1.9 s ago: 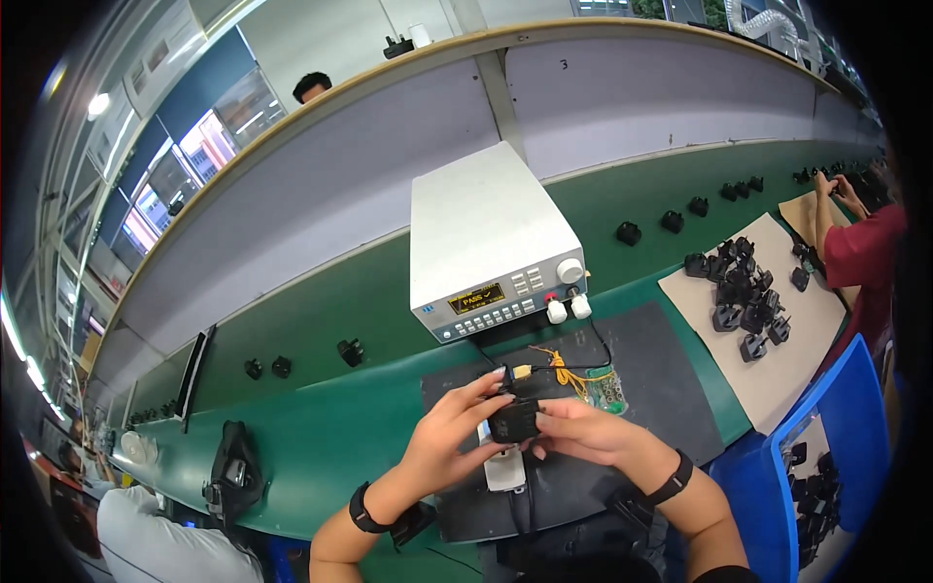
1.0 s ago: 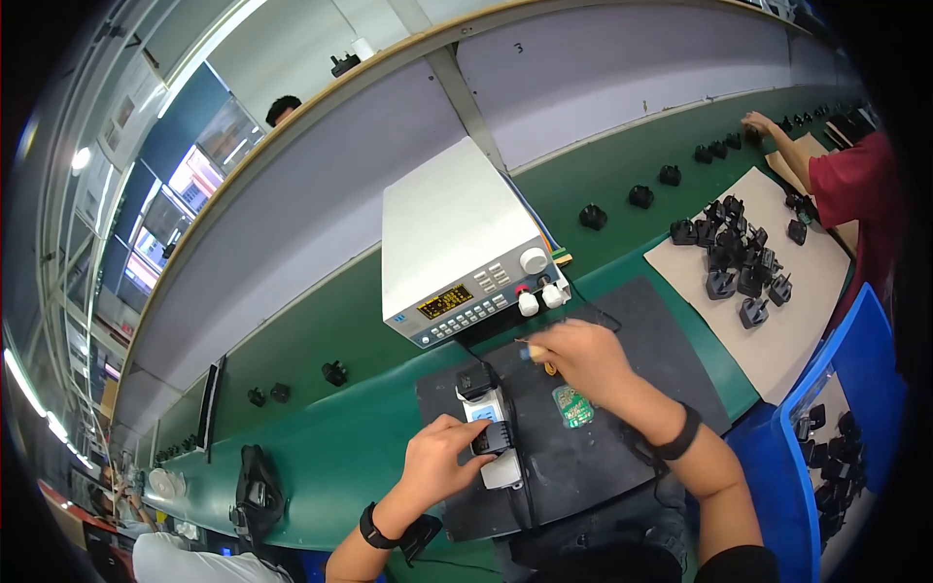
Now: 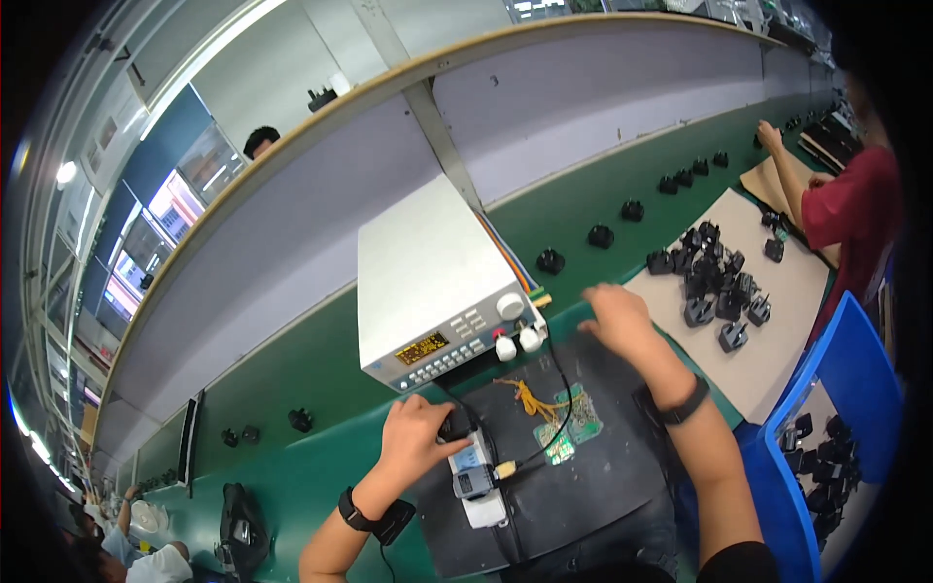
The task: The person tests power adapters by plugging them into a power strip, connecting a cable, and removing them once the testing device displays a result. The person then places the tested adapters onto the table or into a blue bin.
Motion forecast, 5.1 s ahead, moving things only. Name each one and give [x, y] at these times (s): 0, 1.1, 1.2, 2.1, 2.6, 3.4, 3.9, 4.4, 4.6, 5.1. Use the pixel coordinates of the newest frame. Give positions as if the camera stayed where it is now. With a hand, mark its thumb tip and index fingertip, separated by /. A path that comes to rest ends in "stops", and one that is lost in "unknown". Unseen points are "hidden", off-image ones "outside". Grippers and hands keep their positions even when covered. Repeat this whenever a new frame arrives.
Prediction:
black power adapter: [453, 423] [280, 433] stops
black power adapter: [474, 481] [474, 481] [474, 481] [474, 481] [473, 483] [332, 397] [311, 397] stops
black power adapter: [550, 261] [429, 418] [427, 417] [454, 428] stops
black power adapter: [601, 236] [601, 236] [601, 236] [601, 236] [601, 236] [535, 395] [458, 488] [476, 480] stops
black test cable with yellow plug: [506, 469] [506, 469] [506, 469] [487, 418] [479, 416] [479, 416] [479, 416] [485, 414] [493, 407] [485, 419]
left hand: [461, 446]/[449, 410] [445, 434]/[433, 394] [446, 435]/[435, 397] [462, 446]/[456, 414] [478, 509]/[464, 468] [351, 400]/[328, 386] [470, 508]/[461, 466] [481, 503]/[474, 464] [467, 490]/[455, 442] [467, 484]/[453, 430]
right hand: [587, 333]/[579, 300] [468, 426]/[465, 409] [483, 439]/[477, 418] [494, 424]/[486, 412] [586, 365]/[585, 348] [557, 391]/[541, 365] [491, 452]/[479, 459] [491, 421]/[487, 410] [499, 413]/[494, 401] [489, 425]/[484, 414]

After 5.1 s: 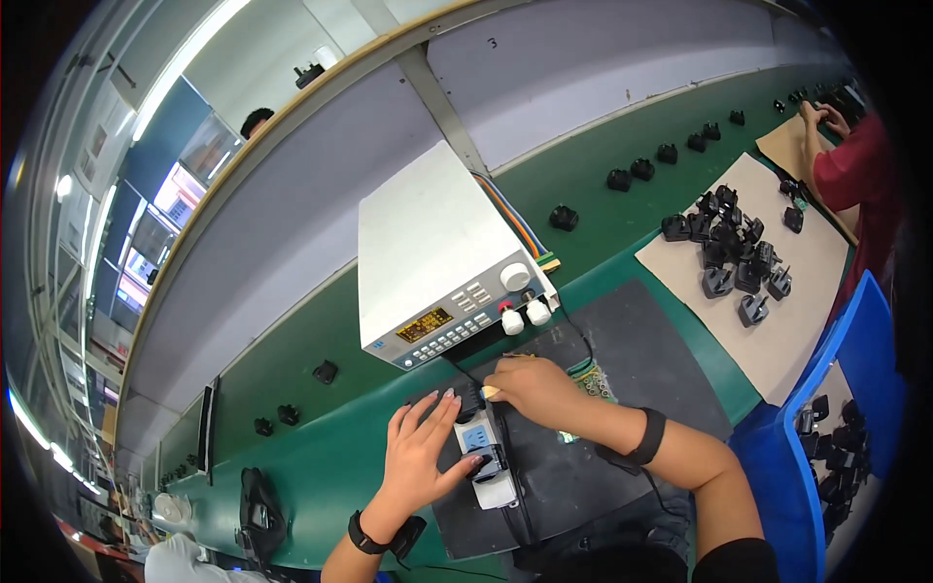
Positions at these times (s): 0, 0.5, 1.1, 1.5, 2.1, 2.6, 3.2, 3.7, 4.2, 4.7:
black power adapter: [465, 399] [465, 399] [465, 399] [465, 399] [457, 409] [389, 427] [323, 389] stops
black power adapter: [563, 217] [563, 217] [673, 230] [676, 257] stops
black power adapter: [618, 179] [618, 179] [618, 179] [618, 179] [618, 179] [618, 179] [618, 179] [618, 179] [551, 215] [439, 452]
black test cable with yellow plug: [491, 392] [493, 387] [493, 387] [493, 388] [527, 445] [534, 445] [517, 456] [507, 453] [507, 453] [521, 432]
left hand: [474, 459]/[459, 403] [480, 461]/[461, 403] [489, 452]/[466, 397] [476, 435]/[462, 396] [464, 430]/[452, 394] [396, 449]/[380, 414] [449, 499]/[447, 460] [478, 519]/[479, 473] [478, 526]/[480, 485] [483, 457]/[473, 404]
right hand: [497, 397]/[492, 385] [581, 226]/[562, 201] [686, 270]/[689, 250] [509, 396]/[504, 377] [537, 451]/[529, 437] [544, 453]/[542, 445] [522, 465]/[518, 451] [546, 417]/[544, 400] [561, 229]/[556, 218] [498, 441]/[473, 421]

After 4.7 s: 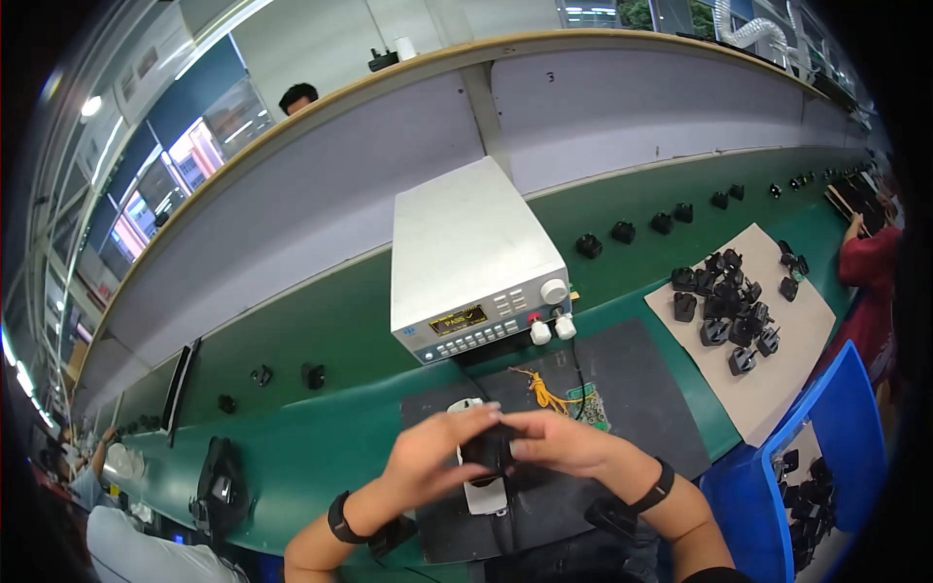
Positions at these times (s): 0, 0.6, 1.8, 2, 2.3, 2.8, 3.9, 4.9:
black power adapter: [481, 471] [481, 471] [481, 471] [478, 469] [474, 474] [340, 359] [324, 367] [324, 367]
black power adapter: [488, 445] [454, 414] stops
black power adapter: [588, 246] [588, 246] [588, 246] [588, 246] [588, 246] [605, 338] [481, 465] [476, 470]
black test cable with yellow plug: [526, 445] [536, 429] [490, 408] [490, 408] [490, 408] [490, 408] [508, 396] [512, 460]
left hand: [486, 466]/[490, 411] [462, 430]/[452, 397] [472, 466]/[463, 423] [478, 495]/[466, 457] [466, 495]/[466, 456] [352, 367]/[333, 349] [469, 488]/[467, 452] [456, 444]/[445, 395]
right hand: [507, 450]/[478, 431] [533, 437]/[525, 426] [534, 415]/[525, 394] [598, 327]/[593, 306] [553, 271]/[544, 251] [598, 371]/[595, 335] [504, 408]/[501, 399] [559, 407]/[556, 382]

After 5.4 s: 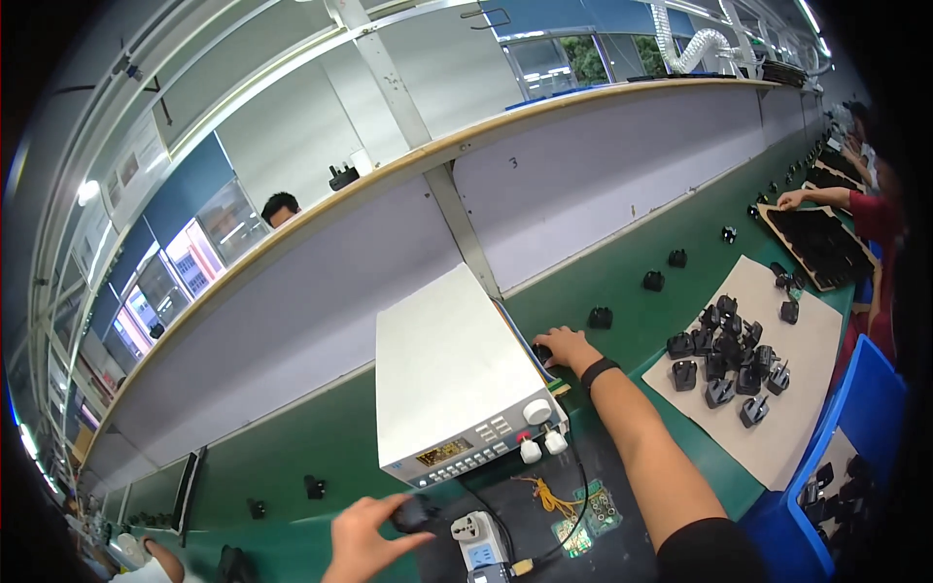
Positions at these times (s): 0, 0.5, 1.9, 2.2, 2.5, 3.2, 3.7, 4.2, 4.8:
black power adapter: [413, 513] [362, 463] [317, 515] stops
black power adapter: [490, 574] [490, 574] [490, 574] [490, 574] [490, 574] [367, 460] [350, 487] stops
black power adapter: [541, 353] [649, 378] [472, 515] stops
black power adapter: [561, 344] [671, 369] [684, 389] stops
black power adapter: [599, 318] [599, 318] [599, 318] [599, 318] [599, 318] [574, 351] [476, 578] [482, 580] [499, 576]
black test cable with yellow plug: [522, 567] [522, 567] [515, 507] [496, 514] [495, 515] [495, 515] [495, 515] [502, 511] [528, 561]
left hand: [425, 530]/[401, 497] [377, 478]/[354, 466] [467, 534]/[466, 501] [465, 536]/[463, 503] [482, 581]/[469, 541] [381, 474]/[362, 456] [480, 582]/[456, 538] [482, 582]/[480, 550] outside/[484, 556]
right hand: [550, 367]/[534, 343] [649, 393]/[636, 359] [518, 509]/[511, 497] [498, 513]/[494, 507] [558, 501]/[555, 482] [580, 365]/[580, 337] [515, 554]/[497, 542] [515, 514]/[506, 497] [533, 567]/[529, 555]

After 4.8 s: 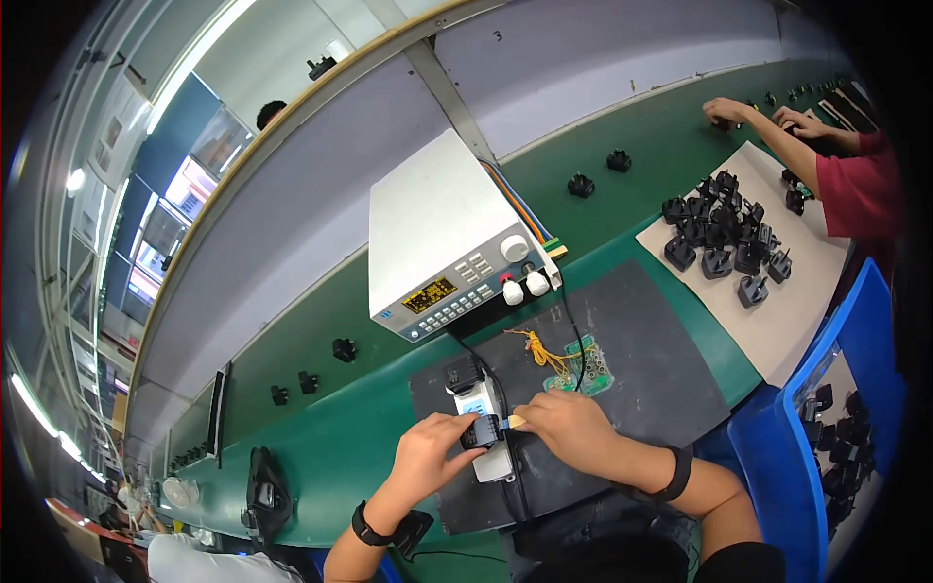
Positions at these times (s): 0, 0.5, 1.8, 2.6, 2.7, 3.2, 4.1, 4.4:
black power adapter: [462, 375] [462, 375] [360, 342] [328, 353] stops
black power adapter: [580, 185] [580, 185] [618, 249] [453, 370] [451, 375] [460, 376] stops
black test cable with yellow plug: [516, 421] [509, 421] [509, 423] [509, 423] [512, 424] [528, 361] [492, 367] [490, 362]
left hand: [482, 452]/[476, 418] [482, 449]/[475, 413] [378, 354]/[358, 343] [455, 390]/[448, 363] [451, 392]/[444, 365] [460, 397]/[451, 366] [462, 399]/[456, 366] [490, 460]/[471, 420]
right hand: [524, 431]/[520, 418] [518, 428]/[512, 412] [604, 259]/[611, 230] [520, 415]/[515, 384] [526, 436]/[516, 416] [536, 375]/[531, 365] [498, 370]/[491, 360] [586, 277]/[585, 254]

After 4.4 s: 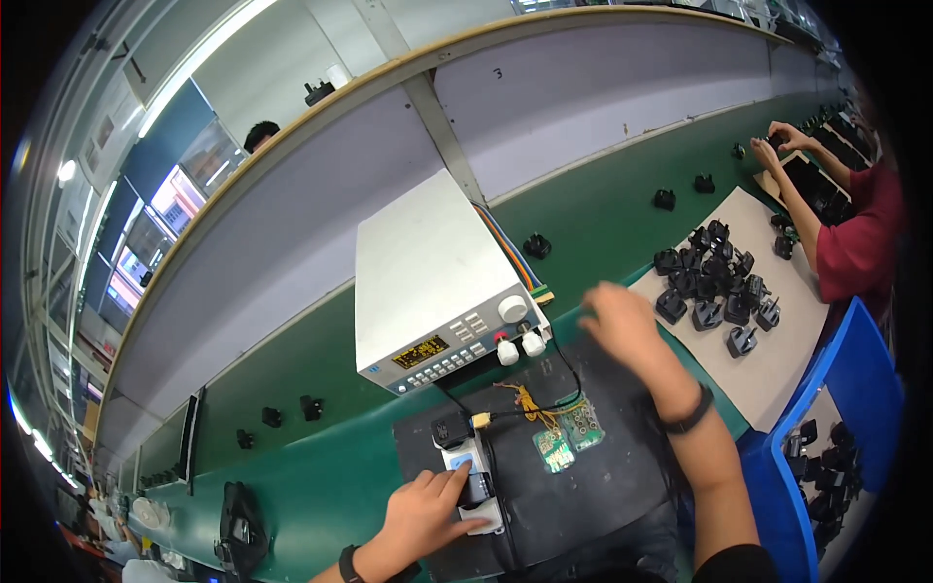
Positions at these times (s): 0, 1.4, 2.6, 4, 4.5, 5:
black power adapter: [671, 306] [671, 306] [671, 306] [451, 449] [449, 430] [447, 428]
black power adapter: [472, 488] [276, 422] stops
black power adapter: [536, 246] [425, 510] [478, 497] [467, 494] stops
black test cable with yellow plug: [481, 420] [481, 420] [501, 481] stops
left hand: [480, 515]/[461, 477] [456, 505]/[445, 465] [478, 508]/[469, 472] [437, 465]/[431, 419] [445, 447]/[438, 413] [447, 444]/[439, 411]
right hand: [578, 333]/[578, 310] [457, 464]/[454, 480] [503, 492]/[500, 474] [458, 419]/[451, 444] [463, 428]/[459, 424] [523, 481]/[515, 461]

